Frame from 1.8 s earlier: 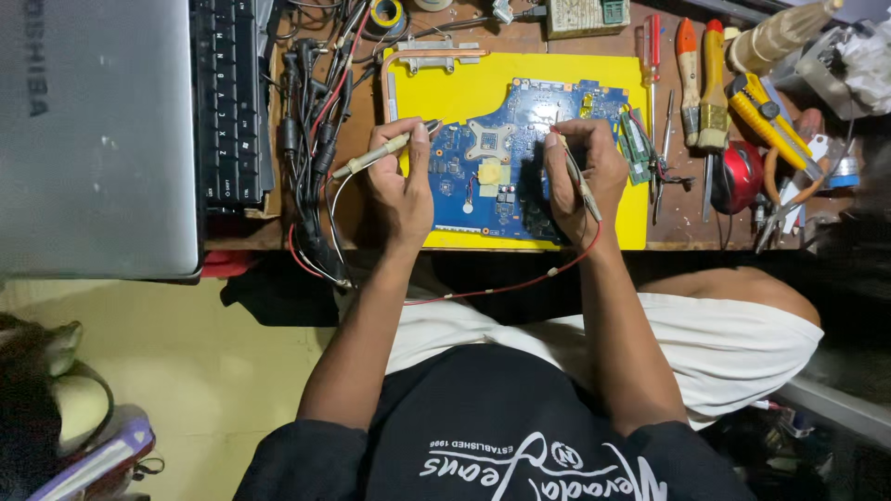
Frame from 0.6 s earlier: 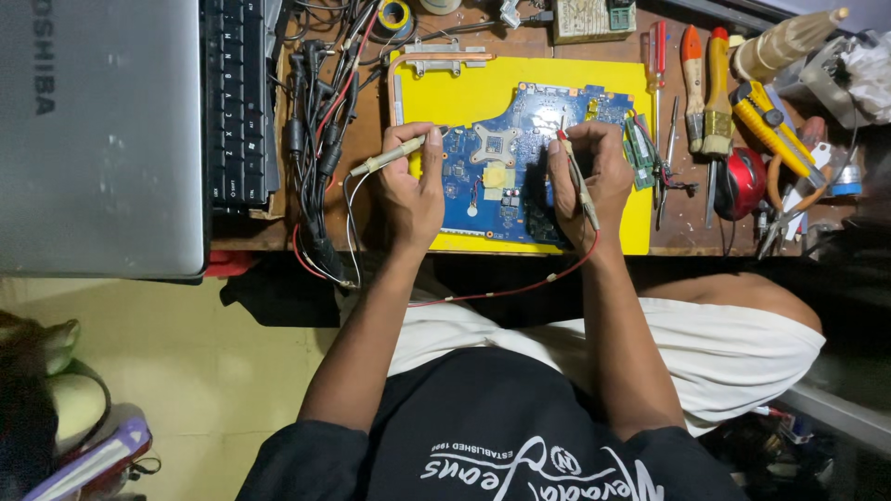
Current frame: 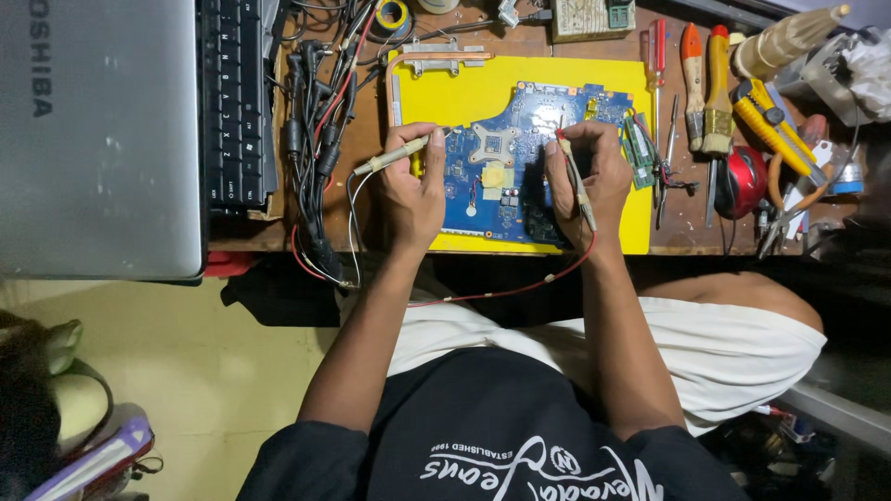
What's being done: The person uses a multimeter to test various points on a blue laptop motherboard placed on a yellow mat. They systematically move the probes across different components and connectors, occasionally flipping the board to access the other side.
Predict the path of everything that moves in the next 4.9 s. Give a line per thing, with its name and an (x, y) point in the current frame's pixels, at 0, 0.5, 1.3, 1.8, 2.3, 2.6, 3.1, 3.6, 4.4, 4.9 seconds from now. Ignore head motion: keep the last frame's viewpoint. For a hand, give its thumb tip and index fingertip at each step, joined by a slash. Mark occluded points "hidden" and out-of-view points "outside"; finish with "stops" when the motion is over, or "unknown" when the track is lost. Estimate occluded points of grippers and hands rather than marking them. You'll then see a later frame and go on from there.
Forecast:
taped multimeter probe with red lead: (576, 184) (558, 191) (546, 189) stops
taped multimeter probe with black and white leads: (395, 154) (437, 160) (445, 158) (446, 159) (446, 156) (446, 154) (446, 154) (446, 157) (398, 159) (391, 158)
left hand: (437, 134)/(439, 133) (474, 148)/(474, 146) (486, 153)/(481, 153) (486, 152)/(482, 154) (487, 153)/(481, 153) (486, 150)/(480, 152) (487, 150)/(479, 151) (485, 156)/(482, 158) (433, 141)/(435, 141) (422, 144)/(425, 144)
right hand: (550, 139)/(564, 134) (521, 162)/(525, 152) (504, 171)/(501, 160) stops

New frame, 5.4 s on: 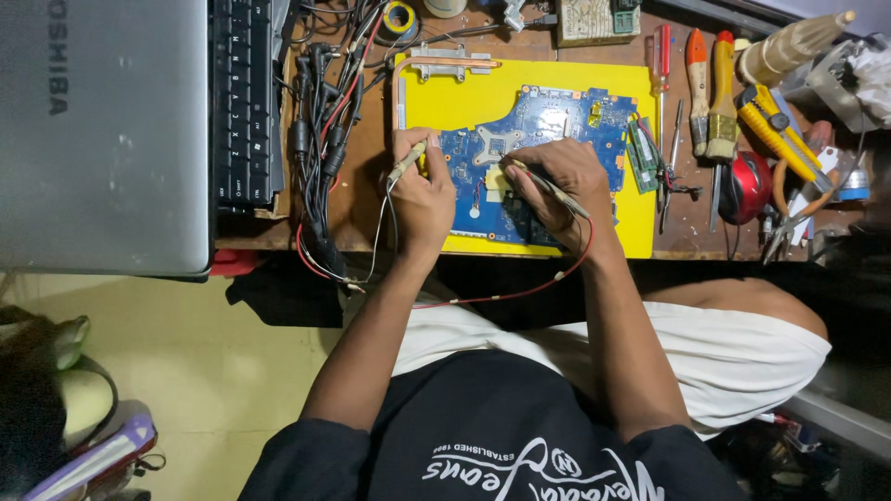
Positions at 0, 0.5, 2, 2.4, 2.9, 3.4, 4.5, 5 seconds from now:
taped multimeter probe with red lead: (551, 189) (551, 189) (551, 188) (550, 188) (549, 188) (698, 185) (738, 266) (666, 282)
right hand: (506, 170)/(502, 162) (506, 170)/(502, 160) (506, 170)/(502, 160) (507, 171)/(505, 163) (506, 172)/(504, 163) (696, 142)/(700, 130) (752, 190)/(749, 158) (637, 264)/(649, 235)

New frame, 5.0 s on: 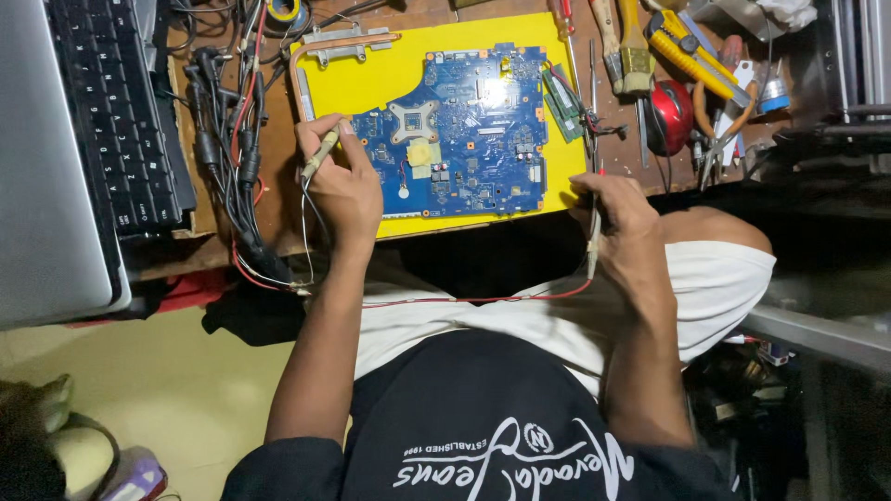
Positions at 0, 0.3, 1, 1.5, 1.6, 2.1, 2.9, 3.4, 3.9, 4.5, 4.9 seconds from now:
blue laptop motherboard: (454, 135) (454, 135) (454, 136) (450, 100) stops
taped multimeter probe with red lead: (596, 230) (580, 229) (550, 207) (558, 166) (553, 163) (547, 166) (575, 173) (581, 174) (576, 172) (572, 149) (561, 163)
taped multimeter probe with black and white leads: (322, 152) (323, 153) (330, 150) (257, 127) (260, 116) (276, 128) (265, 123) (266, 119) (265, 124) (267, 132) (278, 129)
left hand: (342, 124)/(345, 120) (342, 125)/(343, 122) (345, 124)/(348, 123) (303, 103)/(304, 84) (307, 99)/(316, 86) (315, 105)/(323, 84) (314, 99)/(332, 84) (313, 100)/(335, 87) (311, 103)/(340, 104) (313, 102)/(343, 105) (317, 104)/(339, 93)
right hand: (568, 217)/(571, 185) (568, 203)/(571, 185) (529, 174)/(555, 161) (536, 132)/(554, 116) (531, 125)/(548, 110) (528, 128)/(541, 118) (556, 137)/(563, 112) (549, 140)/(551, 129) (547, 137)/(549, 123) (544, 111)/(546, 97) (528, 119)/(532, 108)

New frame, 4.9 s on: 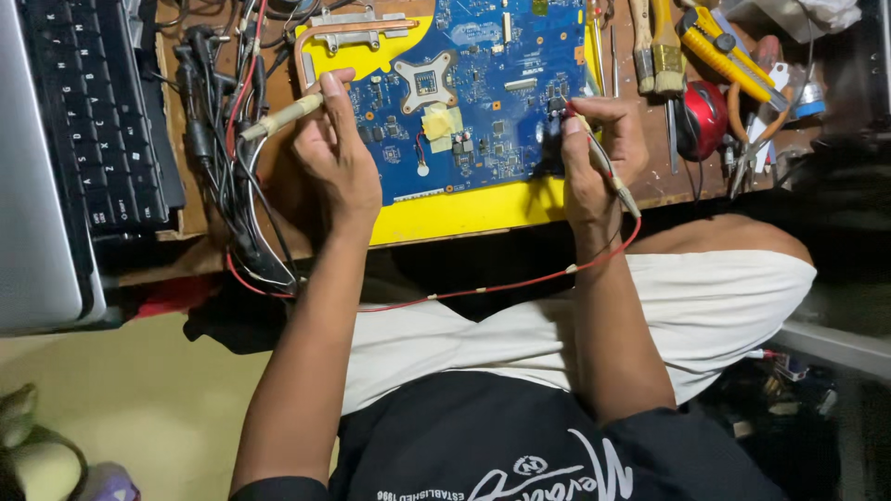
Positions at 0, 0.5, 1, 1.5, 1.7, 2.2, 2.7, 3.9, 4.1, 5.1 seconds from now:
taped multimeter probe with red lead: (606, 164) (595, 190) (580, 188) (556, 187) stops
right hand: (570, 114)/(574, 102) (544, 147)/(560, 135) (513, 155)/(515, 152) (494, 164)/(494, 162) stops

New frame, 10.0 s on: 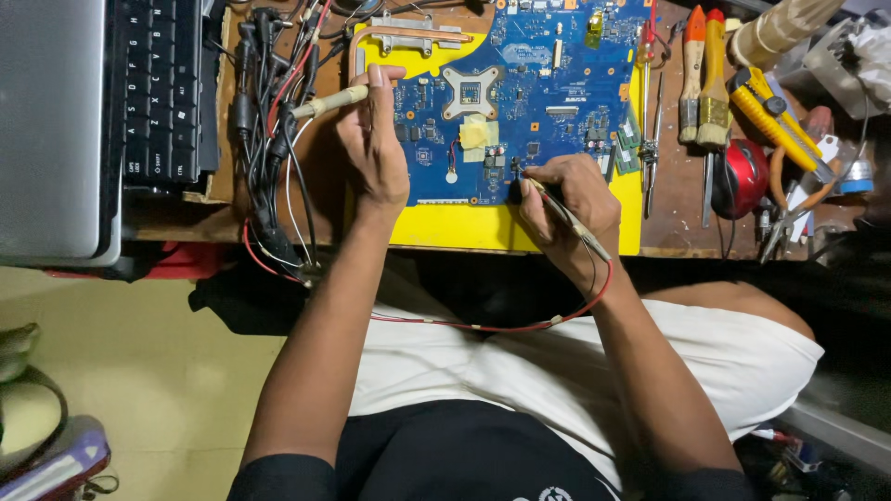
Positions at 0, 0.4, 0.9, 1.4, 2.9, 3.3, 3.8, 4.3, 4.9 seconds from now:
blue laptop motherboard: (515, 113) (514, 111) (514, 114) (515, 114) (505, 141) stops
taped multimeter probe with red lead: (569, 217) (570, 219) (572, 220) (586, 225) (705, 248) (703, 275) (610, 262) (601, 260) (614, 248)
taped multimeter probe with black and white leads: (336, 100) (335, 105) (333, 115) (333, 117) (458, 211) (462, 229) (485, 235) (492, 237) (495, 217)
left hand: (379, 77)/(408, 79) (377, 80)/(407, 80) (374, 93)/(401, 85) (374, 87)/(401, 75) (501, 178)/(514, 152) (507, 188)/(522, 161) (536, 218)/(523, 202) (541, 221)/(530, 215) (547, 202)/(537, 194)
right hand: (521, 180)/(522, 177) (521, 177)/(524, 178) (523, 182)/(525, 177) (538, 176)/(540, 168) (725, 217)/(699, 186) (715, 211)/(685, 181) (560, 219)/(566, 211) (546, 219)/(551, 215) (575, 199)/(576, 197)

